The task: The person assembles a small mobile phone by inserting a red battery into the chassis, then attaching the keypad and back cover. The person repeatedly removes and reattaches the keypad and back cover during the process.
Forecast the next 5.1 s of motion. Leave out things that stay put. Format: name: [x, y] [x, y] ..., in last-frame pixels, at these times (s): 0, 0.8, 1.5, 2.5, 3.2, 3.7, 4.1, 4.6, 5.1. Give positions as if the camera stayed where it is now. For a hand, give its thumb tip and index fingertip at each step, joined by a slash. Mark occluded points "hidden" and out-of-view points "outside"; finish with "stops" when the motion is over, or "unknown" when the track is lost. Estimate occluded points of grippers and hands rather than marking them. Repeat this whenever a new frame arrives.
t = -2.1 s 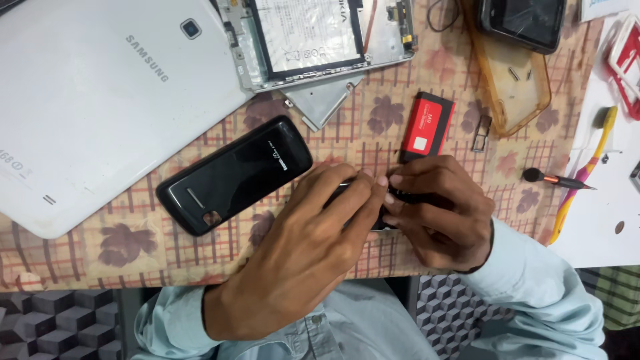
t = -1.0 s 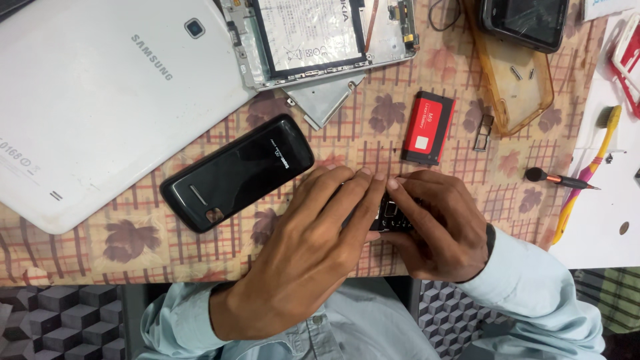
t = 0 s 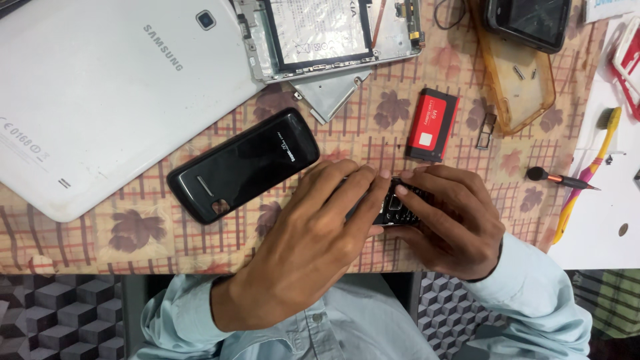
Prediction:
black phone keypad: [403, 205] [407, 205] [409, 206] [407, 202] [407, 192] [400, 197] [407, 206] [415, 206] [413, 204]
left hand: [359, 222]/[376, 175] [369, 230]/[378, 179] [374, 230]/[380, 175] [371, 230]/[379, 175] [357, 230]/[379, 178] [350, 222]/[378, 177] [358, 225]/[381, 180] stops
right hand: [385, 228]/[402, 188] [390, 231]/[411, 182] [393, 229]/[405, 197] [395, 219]/[399, 195] [396, 215]/[403, 220] [395, 214]/[398, 215] [393, 227]/[406, 206] [393, 228]/[415, 210] [397, 224]/[400, 210]

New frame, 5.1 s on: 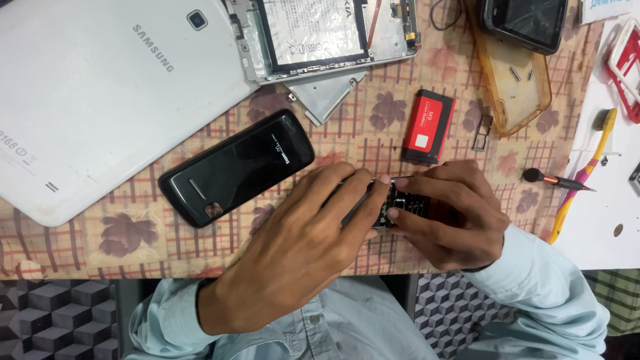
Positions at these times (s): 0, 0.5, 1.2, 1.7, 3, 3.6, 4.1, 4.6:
black phone keypad: [408, 204] [406, 202] [429, 213] [445, 220] [433, 286] [421, 297] [405, 251] [412, 263]
left hand: [351, 230]/[375, 177] [357, 223]/[376, 177] [350, 224]/[375, 177] [340, 251]/[389, 194] [400, 327]/[417, 327] [413, 354]/[425, 333] [394, 266]/[389, 258] [404, 285]/[394, 267]
right hand: [392, 224]/[394, 211] [387, 226]/[391, 206] [407, 220]/[426, 201] [473, 218]/[480, 209] [431, 287]/[435, 316] [420, 312]/[433, 311] [383, 251]/[426, 252] [398, 251]/[434, 242]

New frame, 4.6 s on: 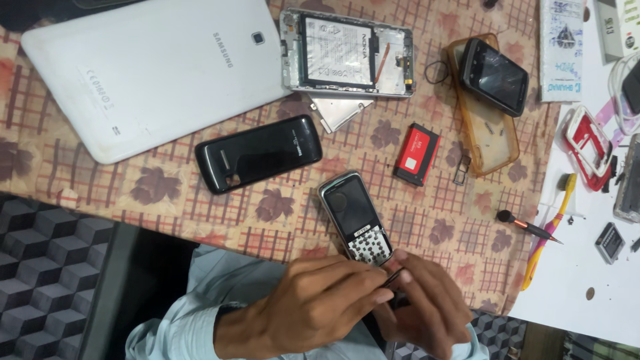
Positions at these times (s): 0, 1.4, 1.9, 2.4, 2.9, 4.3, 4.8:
small black and silver phone body: [355, 220] [355, 220] [368, 228] stops
black phone keypad: [391, 279] [395, 252] [380, 257] [395, 245] stops
left hand: [384, 295]/[376, 277] [351, 304]/[353, 280] [327, 229]/[374, 198] [340, 242]/[366, 196] [339, 240]/[364, 197] [339, 243]/[369, 197] [340, 243]/[370, 198]
right hand: [378, 274]/[410, 261] [381, 264]/[413, 235] [365, 263]/[394, 238] [375, 258]/[398, 230] [383, 252]/[390, 229] [384, 252]/[397, 234] [383, 258]/[404, 236]

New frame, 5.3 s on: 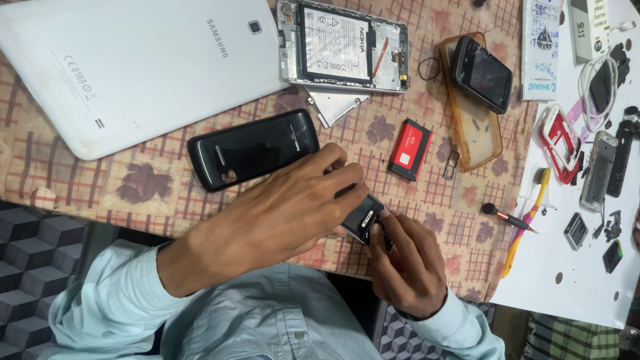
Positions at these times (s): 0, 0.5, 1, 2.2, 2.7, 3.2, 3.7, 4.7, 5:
small black and silver phone body: [360, 213] [361, 215] [359, 215] [341, 232] [342, 225] [341, 222] [340, 223] [346, 219] [346, 217]
black phone keypad: [385, 238] [388, 243] [392, 233] [419, 205] stops
left hand: [327, 234]/[353, 186] [327, 234]/[353, 190] [329, 234]/[357, 187] [313, 256]/[362, 214] [326, 253]/[356, 190] [323, 247]/[347, 191] [321, 248]/[345, 196] [328, 250]/[361, 193] [324, 240]/[356, 194]
right hand: [376, 238]/[376, 225] [373, 251]/[393, 234] [379, 245]/[402, 223] [353, 267]/[370, 248] [359, 259]/[377, 248] [368, 252]/[377, 243] [360, 250]/[380, 247] [350, 245]/[364, 238] [352, 243]/[365, 238]

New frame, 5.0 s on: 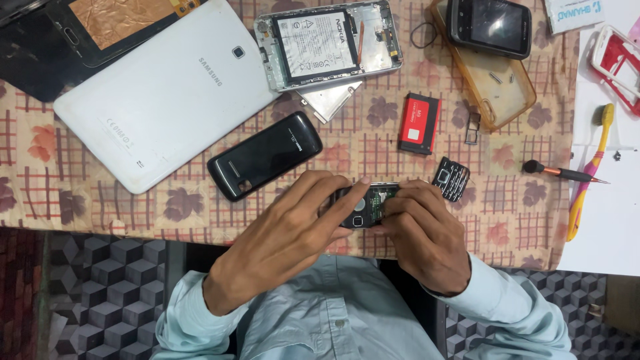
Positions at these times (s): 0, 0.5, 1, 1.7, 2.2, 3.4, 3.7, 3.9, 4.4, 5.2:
small black and silver phone body: [373, 205] [373, 208] [375, 209] [385, 215] [390, 211] [376, 225] [380, 219] [373, 204] stops
left hand: [341, 232]/[359, 184] [337, 239]/[356, 186] [340, 245]/[350, 195] [343, 229]/[352, 209] [343, 228]/[364, 205] [349, 232]/[356, 203] [382, 269]/[380, 181] [388, 233]/[376, 153] [389, 219]/[375, 146] [388, 224]/[377, 158]
right hand: [379, 229]/[387, 223] [386, 233]/[400, 219] [395, 227]/[407, 214] [398, 235]/[415, 220] [413, 215]/[416, 196] [370, 241]/[387, 194] [368, 264]/[380, 192] [368, 255]/[378, 189] [386, 228]/[390, 199] [390, 229]/[400, 213]

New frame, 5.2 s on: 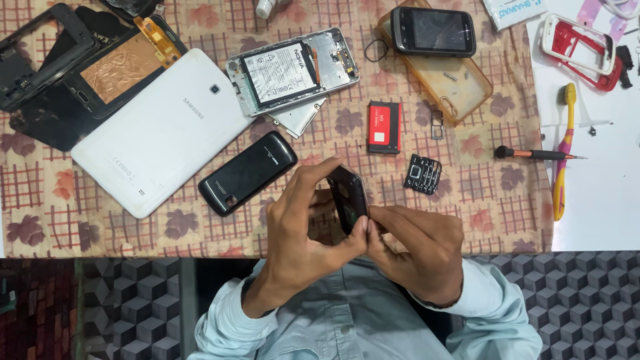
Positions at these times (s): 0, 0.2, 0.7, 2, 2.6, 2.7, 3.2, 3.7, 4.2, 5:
small black and silver phone body: [349, 203] [351, 201] [338, 195] [327, 206] [324, 196] [327, 197] [344, 211] stops
black phone keypad: [423, 174] [423, 174] [423, 174] [423, 174] [423, 174] [423, 174] [423, 174] [424, 184] [377, 215] [369, 208]
left hand: [363, 218]/[340, 160] [362, 217]/[343, 161] [342, 203]/[320, 143] [316, 216]/[306, 145] [324, 222]/[297, 146] [334, 224]/[298, 150] [342, 237]/[320, 183] [347, 244]/[330, 188] [347, 243]/[332, 190] [345, 238]/[336, 188]
right hand: [370, 224]/[374, 207] [369, 218]/[373, 205] [371, 237]/[363, 212] [355, 260]/[357, 255] [359, 245]/[361, 237] [359, 245]/[360, 236] [388, 242]/[393, 226] [420, 209]/[428, 168] [375, 249]/[379, 212] [371, 239]/[367, 213]

